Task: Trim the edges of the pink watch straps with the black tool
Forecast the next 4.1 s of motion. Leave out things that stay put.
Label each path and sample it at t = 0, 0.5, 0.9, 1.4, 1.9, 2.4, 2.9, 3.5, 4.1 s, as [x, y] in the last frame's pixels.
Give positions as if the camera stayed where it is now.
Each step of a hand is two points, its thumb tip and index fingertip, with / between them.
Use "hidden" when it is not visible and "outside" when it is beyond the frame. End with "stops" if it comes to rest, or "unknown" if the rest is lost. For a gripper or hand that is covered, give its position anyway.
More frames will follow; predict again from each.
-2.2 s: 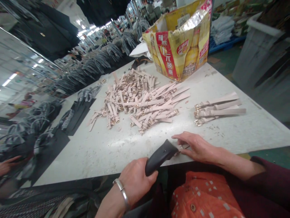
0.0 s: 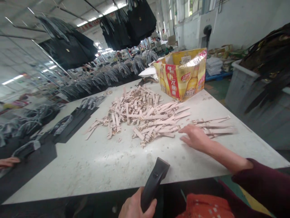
black electric trimmer: hidden [154, 183] [153, 184] [152, 181] [155, 171] [156, 175] [159, 175] [167, 170] [167, 168]
pink buckled strap: [162, 131] [163, 132] [166, 132] [182, 158] [182, 158] [184, 163] [187, 161] [189, 158] [190, 158]
right hand: [183, 137]/[180, 133] [166, 129]/[169, 133] [170, 128]/[174, 130] [201, 157]/[203, 160] [175, 160]/[173, 158] [181, 164]/[175, 164] [183, 165]/[178, 163] [185, 162]/[178, 161] [187, 160]/[179, 160]

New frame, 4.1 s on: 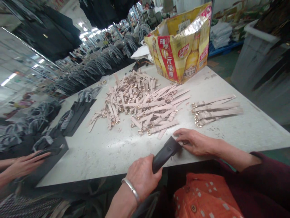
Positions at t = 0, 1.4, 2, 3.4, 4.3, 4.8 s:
black electric trimmer: [165, 154] [160, 152] [154, 161] [155, 164] [161, 159] [159, 162]
pink buckled strap: [188, 143] [186, 145] [183, 149] [183, 147] [186, 146] [185, 145]
left hand: [156, 167]/[153, 167] [153, 167]/[151, 169] [149, 177]/[146, 178] [150, 180]/[147, 178] [155, 175]/[152, 174] [153, 178]/[149, 178]
right hand: [185, 145]/[177, 146] [179, 145]/[176, 146] [180, 151]/[180, 152] [176, 142]/[177, 144] [181, 147]/[172, 143] [184, 146]/[172, 141]

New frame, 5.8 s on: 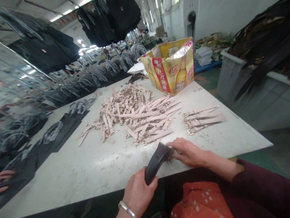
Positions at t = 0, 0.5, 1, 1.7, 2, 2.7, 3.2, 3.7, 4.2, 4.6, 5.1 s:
black electric trimmer: [157, 162] [150, 175] [150, 180] [151, 181] [155, 177] [157, 173] [155, 170] [157, 172] [156, 167] stops
pink buckled strap: [182, 152] [205, 114] [206, 117] stops
pink buckled strap: [158, 136] [158, 136] [157, 137] [178, 152] [180, 156] [181, 154] [183, 154] [182, 154] [183, 154] [181, 152] [180, 152]
left hand: [153, 177]/[151, 179] [147, 189]/[146, 187] [148, 198]/[147, 195] [150, 197]/[149, 198] [153, 194]/[150, 193] [151, 189]/[147, 190] [151, 186]/[147, 187] [151, 189]/[146, 190] [150, 183]/[146, 186] stops
right hand: [178, 157]/[167, 147] [200, 116]/[196, 110] [161, 140]/[158, 138] [177, 146]/[174, 148] [176, 158]/[173, 155] [174, 154]/[176, 157] [172, 151]/[172, 153] [175, 157]/[175, 156] [177, 156]/[175, 156] [175, 152]/[178, 156] [173, 144]/[174, 145]

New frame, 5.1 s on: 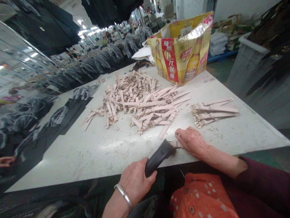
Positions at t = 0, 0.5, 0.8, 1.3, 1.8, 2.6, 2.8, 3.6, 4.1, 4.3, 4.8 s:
black electric trimmer: [159, 157] [159, 157] [158, 157] [159, 152] [159, 151] [152, 162] [155, 163] [160, 155] [168, 154] stops
left hand: [153, 171]/[149, 171] [153, 171]/[149, 171] [152, 171]/[148, 171] [153, 166]/[149, 166] [154, 165]/[151, 164] [148, 178]/[144, 179] [151, 178]/[147, 180] [156, 169]/[151, 169] [160, 168]/[156, 168] stops
right hand: [178, 136]/[178, 136] [182, 146]/[175, 140] [183, 147]/[182, 144] [182, 147]/[182, 146] [183, 148]/[183, 147] [182, 145]/[180, 147] [183, 150]/[179, 150] [184, 149]/[177, 139] [187, 147]/[176, 137] stops

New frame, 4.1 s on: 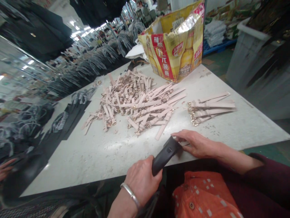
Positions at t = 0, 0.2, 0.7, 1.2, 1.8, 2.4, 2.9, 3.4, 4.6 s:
black electric trimmer: [165, 155] [163, 153] [164, 154] [155, 160] [153, 157] [154, 157] [147, 168] [153, 172] [161, 165]
pink buckled strap: [186, 143] [186, 143] [186, 143] [185, 143] [183, 144] [187, 141] [208, 106] [215, 107] [215, 107]
pink buckled strap: [164, 124] [164, 124] [164, 124] [164, 124] [164, 124] [164, 124] [164, 124] [165, 125] [185, 148]
left hand: [157, 169]/[154, 170] [157, 168]/[153, 169] [157, 168]/[153, 168] [150, 173]/[147, 176] [152, 170]/[148, 172] [151, 168]/[150, 172] [146, 182]/[145, 180] [151, 187]/[150, 189] [158, 178]/[151, 175]
right hand: [184, 147]/[172, 138] [185, 146]/[171, 135] [185, 147]/[171, 136] [182, 148]/[171, 138] [182, 148]/[171, 136] [185, 140]/[177, 131] [207, 109]/[198, 104] [167, 123]/[166, 120] [181, 151]/[178, 148]

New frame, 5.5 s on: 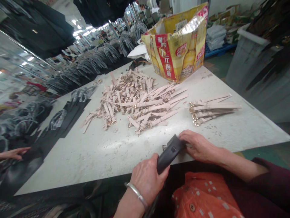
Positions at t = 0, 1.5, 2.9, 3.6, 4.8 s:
black electric trimmer: [169, 154] [157, 154] [154, 167] [155, 168] [156, 161]
pink buckled strap: [183, 146] [185, 145] [184, 152] [183, 147] [185, 146]
left hand: [164, 166]/[157, 167] [155, 166]/[150, 169] [151, 180]/[147, 182] [151, 182]/[148, 183] [153, 173]/[149, 176]
right hand: [188, 148]/[179, 146] [182, 148]/[179, 145] [177, 154]/[178, 157] [170, 146]/[172, 147] [182, 149]/[178, 148]

